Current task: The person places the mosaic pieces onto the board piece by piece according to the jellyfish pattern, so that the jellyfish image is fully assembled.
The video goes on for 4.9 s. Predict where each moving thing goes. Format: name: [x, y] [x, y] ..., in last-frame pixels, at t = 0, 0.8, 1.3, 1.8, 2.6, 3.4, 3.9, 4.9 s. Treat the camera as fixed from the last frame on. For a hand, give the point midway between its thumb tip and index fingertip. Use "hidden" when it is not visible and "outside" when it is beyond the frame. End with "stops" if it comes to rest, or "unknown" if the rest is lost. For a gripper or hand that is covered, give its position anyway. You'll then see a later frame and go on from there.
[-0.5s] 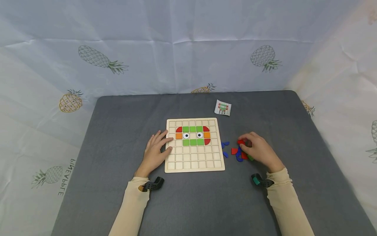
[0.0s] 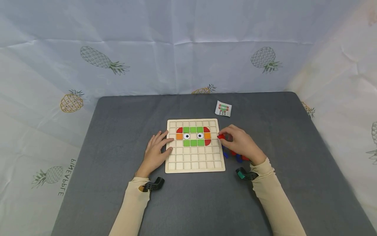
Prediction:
red quarter-circle tile: [221, 137] [186, 139] [179, 141] stops
right hand: [220, 140] [184, 142] [178, 143] [177, 144] [178, 144] [194, 136] [206, 135] [233, 141]

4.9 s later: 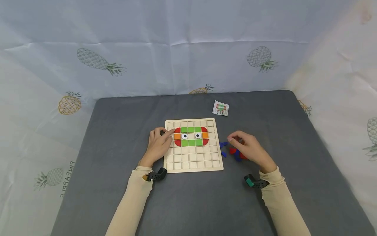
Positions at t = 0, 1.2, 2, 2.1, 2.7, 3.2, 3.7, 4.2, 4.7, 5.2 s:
green square tile: [249, 156] [249, 156] [250, 156] [250, 155] [243, 143] [222, 139] [203, 138] [195, 144] [192, 149] [192, 150]
left hand: [171, 133] [166, 140] stops
right hand: [230, 140] [239, 145] [251, 157] [251, 156] [246, 145] [224, 140] [203, 140] [194, 144] [191, 148] [191, 149]

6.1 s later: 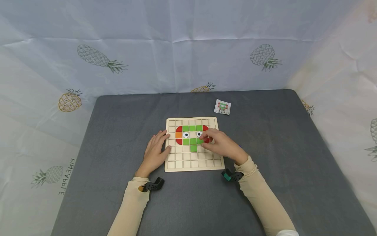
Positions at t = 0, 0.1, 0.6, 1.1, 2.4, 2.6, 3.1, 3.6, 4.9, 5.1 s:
red quarter-circle tile: [234, 150] [234, 150] [234, 150] [234, 150] [231, 143] [227, 141] [213, 139] [204, 147] [201, 149] [201, 149]
right hand: [201, 144] [206, 143] [223, 139] [233, 144] [230, 146] [225, 143] [212, 141] [203, 149] [199, 150] [199, 150]

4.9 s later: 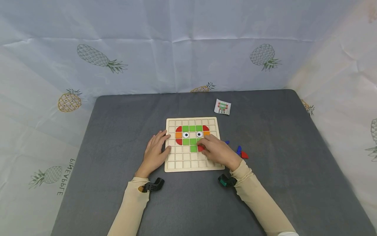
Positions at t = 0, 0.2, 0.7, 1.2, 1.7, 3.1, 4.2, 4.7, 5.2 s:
red quarter-circle tile: [244, 155] [244, 155] [244, 155] [244, 155] [244, 155] [245, 153] [236, 140] [215, 139] [202, 137]
right hand: [199, 150] [199, 150] [208, 145] [226, 144] [241, 143] [243, 154] [234, 140] [215, 139] [203, 137]

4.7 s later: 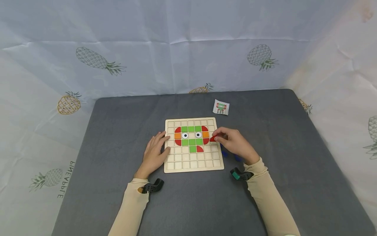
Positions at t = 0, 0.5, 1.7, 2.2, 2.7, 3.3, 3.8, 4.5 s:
red quarter-circle tile: [213, 139] [201, 137] [185, 149] stops
blue semicircle tile: [225, 143] [225, 143] [225, 143] [225, 143] [225, 143] [225, 143] [226, 141] [218, 135]
right hand: [214, 139] [201, 137] [184, 148] [184, 151] [188, 147] [221, 135] [226, 143] [219, 136]

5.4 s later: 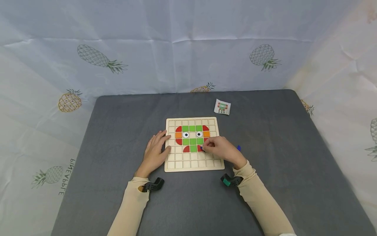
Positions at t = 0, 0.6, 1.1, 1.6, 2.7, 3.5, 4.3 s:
blue semicircle tile: hidden hidden hidden hidden [223, 144] [221, 143] [203, 156]
right hand: [203, 150] [202, 156] [202, 157] [203, 156] [224, 145] [221, 145] [203, 161]

